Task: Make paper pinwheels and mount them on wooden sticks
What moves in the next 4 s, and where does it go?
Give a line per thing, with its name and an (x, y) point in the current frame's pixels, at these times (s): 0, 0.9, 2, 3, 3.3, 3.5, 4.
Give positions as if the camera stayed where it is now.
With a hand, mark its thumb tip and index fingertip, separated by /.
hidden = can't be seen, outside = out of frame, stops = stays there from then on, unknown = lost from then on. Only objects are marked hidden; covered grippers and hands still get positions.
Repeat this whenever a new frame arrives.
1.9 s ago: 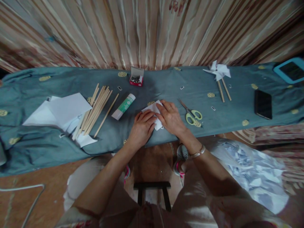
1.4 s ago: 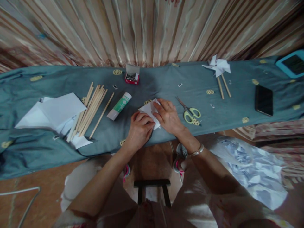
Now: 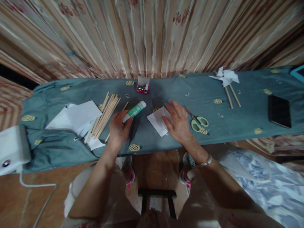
green and white glue stick: (135, 111) (175, 116) (183, 108) (176, 110) (175, 110) (174, 110) (171, 111)
white glue stick cap: (126, 118) (132, 118) stops
left hand: (132, 118)/(130, 112) (140, 118)/(140, 112) (161, 132)/(165, 121) (167, 139)/(167, 126) stops
right hand: (163, 117)/(164, 106) (179, 109)/(172, 115) (178, 108)/(177, 107) (164, 114)/(170, 116) (163, 115)/(169, 116) (162, 115)/(168, 116) (161, 118)/(167, 118)

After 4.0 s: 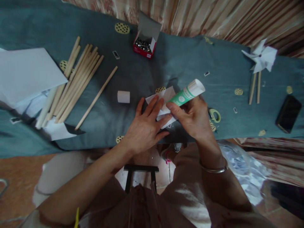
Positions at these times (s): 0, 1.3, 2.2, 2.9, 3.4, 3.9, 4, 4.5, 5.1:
green and white glue stick: (185, 96) (191, 95) (186, 99) (186, 99) (183, 100) (183, 102) (183, 102) (181, 99) (185, 98)
right hand: (167, 104)/(175, 105) (172, 102)/(179, 104) (169, 107)/(176, 108) (168, 106)/(174, 103) (168, 111)/(170, 107) (168, 112)/(170, 107) (167, 112)/(170, 107) (166, 110)/(169, 105) (170, 109)/(174, 107)

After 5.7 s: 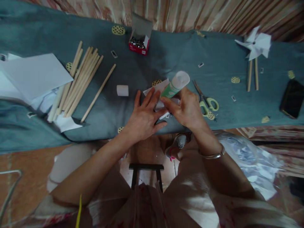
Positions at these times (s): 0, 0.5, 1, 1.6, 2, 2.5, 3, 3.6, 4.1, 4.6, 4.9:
green and white glue stick: (174, 87) (205, 79) (199, 81) (172, 88) (170, 89) (169, 88) (166, 88) (157, 91) (131, 81) stops
white glue stick cap: (123, 91) (123, 91) (124, 91) (143, 99) (144, 99) (143, 99) (142, 99) (135, 101) (116, 90) stops
left hand: (167, 123)/(168, 109) (166, 122)/(169, 103) (128, 97)/(131, 86) (151, 108)/(146, 94) (151, 108)/(147, 94) (150, 106)/(146, 94) (149, 105)/(144, 94) (147, 103)/(144, 92) (128, 91)/(122, 77) (157, 112)/(158, 108) (157, 109)/(159, 108)
right hand: (161, 98)/(167, 95) (199, 75)/(195, 81) (204, 72)/(195, 79) (174, 87)/(171, 88) (173, 88)/(170, 90) (171, 87)/(168, 88) (163, 89)/(163, 89) (154, 94)/(155, 92) (177, 99)/(173, 95) (179, 111)/(170, 103) (178, 110)/(171, 103)

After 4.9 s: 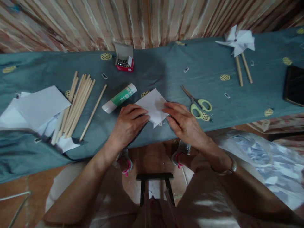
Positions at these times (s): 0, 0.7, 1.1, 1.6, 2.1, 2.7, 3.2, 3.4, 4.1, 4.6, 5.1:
left hand: (149, 120)/(151, 118) (154, 125)/(156, 123) (154, 124)/(157, 122) (154, 123)/(157, 121) (153, 123)/(157, 121) (153, 122)/(156, 122) (153, 122)/(155, 122) (154, 123)/(155, 122) (154, 125)/(155, 121) stops
right hand: (169, 118)/(161, 112) (160, 124)/(158, 123) (158, 121)/(158, 123) (159, 121)/(159, 121) (160, 120)/(155, 121) (160, 122)/(154, 121) (160, 122)/(153, 119) (160, 123)/(151, 117) (168, 116)/(162, 101) (167, 107)/(166, 97) (163, 104)/(160, 93)

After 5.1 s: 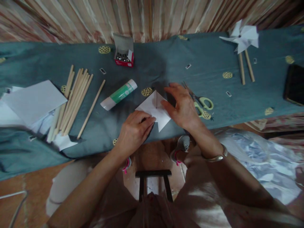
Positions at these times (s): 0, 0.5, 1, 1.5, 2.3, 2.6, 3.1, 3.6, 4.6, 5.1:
white paper square with diagonal slits: (156, 110) (157, 110) (166, 121) (167, 119) (164, 120) (164, 120) (165, 116) (165, 114) stops
left hand: (153, 124)/(155, 120) (153, 125)/(155, 120) (153, 130)/(158, 124) (156, 129)/(160, 124) (156, 129)/(159, 125) (156, 129)/(159, 125) (158, 127)/(159, 125) (163, 127)/(164, 126) (168, 132)/(168, 133) (168, 132)/(169, 133)
right hand: (164, 101)/(161, 90) (160, 99)/(157, 97) (175, 115)/(174, 114) (166, 107)/(160, 103) (160, 108)/(153, 106) (162, 105)/(155, 103) (178, 111)/(174, 113) (173, 117)/(169, 120) (172, 129)/(172, 134) (170, 130)/(172, 136)

